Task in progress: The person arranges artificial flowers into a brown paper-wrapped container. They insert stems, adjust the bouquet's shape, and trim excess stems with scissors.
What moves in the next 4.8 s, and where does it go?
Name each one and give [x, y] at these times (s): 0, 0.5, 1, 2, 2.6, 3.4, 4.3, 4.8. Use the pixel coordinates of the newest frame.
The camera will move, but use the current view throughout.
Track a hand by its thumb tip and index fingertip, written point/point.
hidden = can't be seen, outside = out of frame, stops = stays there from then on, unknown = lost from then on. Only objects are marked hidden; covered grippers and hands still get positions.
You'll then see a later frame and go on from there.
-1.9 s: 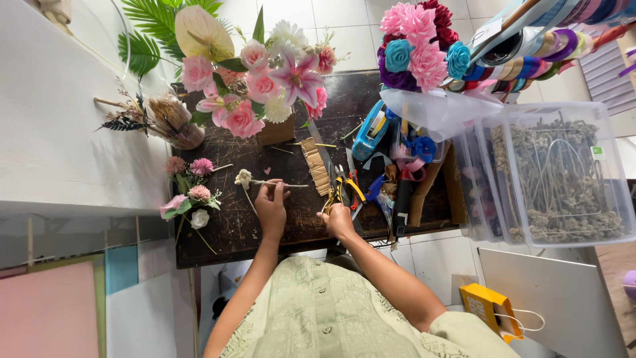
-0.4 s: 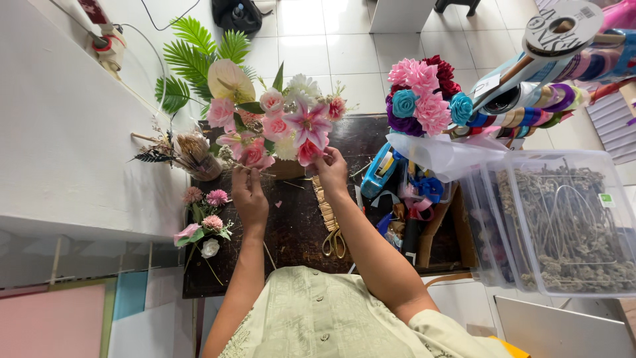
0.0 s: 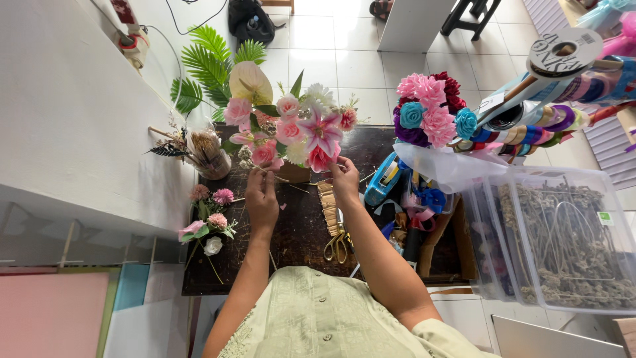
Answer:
pink flower bouquet in brown paper-wrapped container: [286, 129] [286, 129] [286, 129] [286, 129] [296, 116] [328, 166] stops
dried cream flower stem: hidden [300, 164] [321, 152] [357, 131] [360, 131] [337, 140] [335, 147] [332, 142]
left hand: [268, 171]/[278, 170] [312, 183]/[316, 180] [326, 170]/[325, 165] [301, 193]/[276, 180] [316, 165]/[273, 153] [331, 203]/[332, 201] [342, 207]/[328, 198] [343, 206]/[330, 200]
right hand: [328, 161]/[332, 157] [332, 164]/[332, 157] [330, 174]/[328, 166] [342, 148]/[342, 152] [345, 149]/[344, 151] [325, 152]/[326, 150] [326, 160]/[330, 163] [329, 162]/[334, 166]

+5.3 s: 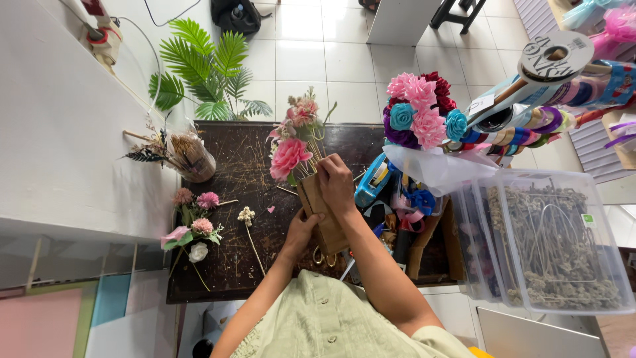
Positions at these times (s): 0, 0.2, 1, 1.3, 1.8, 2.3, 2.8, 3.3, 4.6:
pink flower bouquet in brown paper-wrapped container: [311, 172] [311, 174] [304, 171] [283, 158] [274, 169] [287, 191] stops
left hand: [330, 211]/[316, 205] [329, 210]/[315, 205] [329, 211]/[301, 202] [312, 207]/[265, 201] [303, 218]/[258, 209] [299, 224]/[270, 214] [296, 224]/[268, 215] [287, 220]/[267, 215] [260, 266]/[256, 266]
right hand: [315, 163]/[316, 168] [317, 166]/[320, 170] [321, 168]/[322, 163] [316, 187]/[308, 180] [303, 204]/[301, 189] [307, 215]/[308, 200] [312, 174]/[313, 163] [318, 175]/[330, 166] [336, 252]/[345, 245]

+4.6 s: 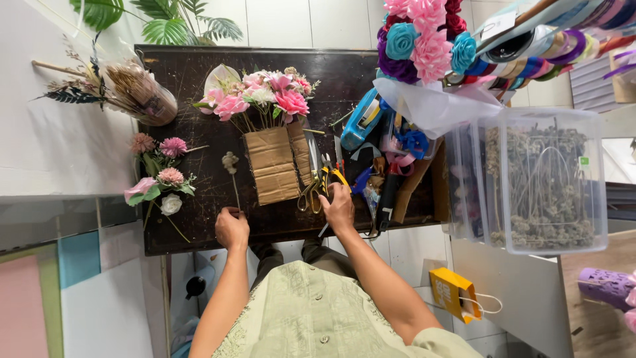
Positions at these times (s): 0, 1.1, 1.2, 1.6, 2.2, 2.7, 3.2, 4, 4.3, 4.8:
dried cream flower stem: [234, 179] [244, 176] [231, 171] [269, 157] [266, 160] [261, 162] [261, 164] [262, 176] stops
yellow-handled pliers: [332, 177] [347, 178] stops
left hand: [241, 213]/[237, 213] [247, 207]/[243, 211] [245, 200]/[244, 204] [285, 191]/[283, 189] [251, 146]/[250, 139] [248, 153]/[238, 147] [249, 161]/[233, 150] [267, 165]/[251, 142] [264, 162]/[253, 145] [268, 158]/[254, 143]
right hand: [321, 197]/[330, 189] [292, 189]/[292, 189] [294, 189]/[294, 189] [268, 167]/[266, 168] [270, 173]/[268, 176] [274, 172]/[270, 175] [272, 168]/[271, 169] [267, 157]/[264, 150] [264, 159]/[264, 148] [267, 154]/[268, 150]

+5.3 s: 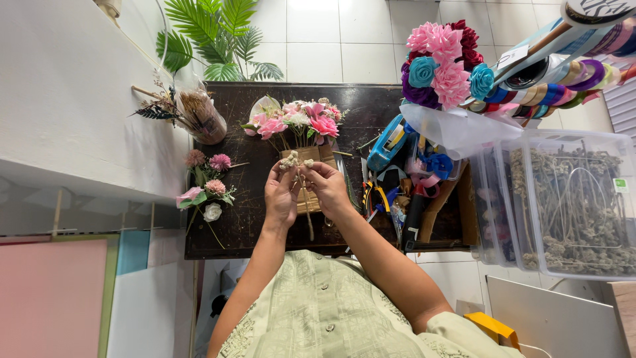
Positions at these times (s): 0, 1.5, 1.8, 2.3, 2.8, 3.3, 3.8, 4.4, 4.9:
dried cream flower stem: [303, 184] [301, 177] [302, 177] [301, 174] [298, 173] [302, 172] [347, 151] [328, 160] [328, 160]
small dried cream flower sprig: hidden hidden hidden hidden hidden [273, 186] [291, 190] [321, 181] [315, 179]
left hand: [295, 167]/[286, 161] [298, 172]/[281, 164] [300, 177]/[286, 165] [304, 177]/[290, 166] [299, 179]/[281, 168] [272, 179]/[266, 177] [296, 182]/[289, 178] [328, 185]/[323, 170] [321, 184]/[314, 174]
right hand: [302, 166]/[303, 166] [308, 166]/[307, 168] [309, 164]/[309, 165] [306, 169]/[305, 167] [300, 171]/[302, 169] [305, 170]/[306, 170] [347, 156]/[348, 156] [333, 179]/[332, 170] [319, 185]/[320, 180]

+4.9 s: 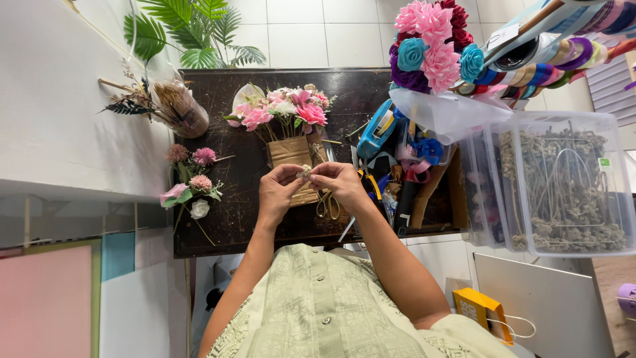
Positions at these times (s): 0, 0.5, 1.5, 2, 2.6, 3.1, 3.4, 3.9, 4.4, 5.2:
small dried cream flower sprig: [305, 172] [305, 171] [307, 166] [297, 176] [202, 182] [147, 176] [158, 170] [221, 151] [280, 145] [266, 157]
thin wooden skewer: hidden hidden hidden hidden hidden hidden hidden [271, 174] [324, 181] [292, 180]
left hand: [311, 178]/[303, 167] [300, 171]/[296, 167] [313, 177]/[312, 172] [302, 180]/[297, 177] [209, 183]/[209, 180] [153, 180]/[158, 173] [165, 173]/[166, 168] [228, 155]/[229, 150] [288, 148]/[283, 142] [273, 163]/[272, 159]
right hand: [309, 178]/[310, 173] [306, 178]/[313, 168] [310, 172]/[321, 166] [300, 184]/[310, 176] [251, 175]/[257, 176] [170, 101]/[166, 97] [178, 87]/[181, 95] [307, 169]/[306, 172] [288, 181]/[283, 175] [297, 190]/[291, 187]

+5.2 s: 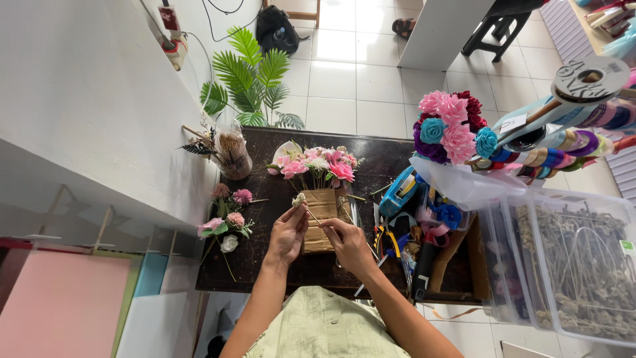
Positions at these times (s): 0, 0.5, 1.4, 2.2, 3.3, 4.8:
small dried cream flower sprig: [299, 201] [312, 203] [308, 190] [329, 189] stops
thin wooden skewer: [320, 223] [338, 219] [325, 236] [312, 244] [311, 237] [325, 206]
left hand: [304, 207]/[303, 203] [319, 207]/[317, 204] [314, 196]/[311, 193] [327, 193]/[325, 191] [323, 195]/[324, 192] [327, 200]/[323, 192]
right hand: [324, 231]/[319, 228] [355, 221]/[352, 226] [382, 208]/[383, 211] [338, 199]/[335, 204] [327, 196]/[328, 204] [326, 199]/[326, 200]

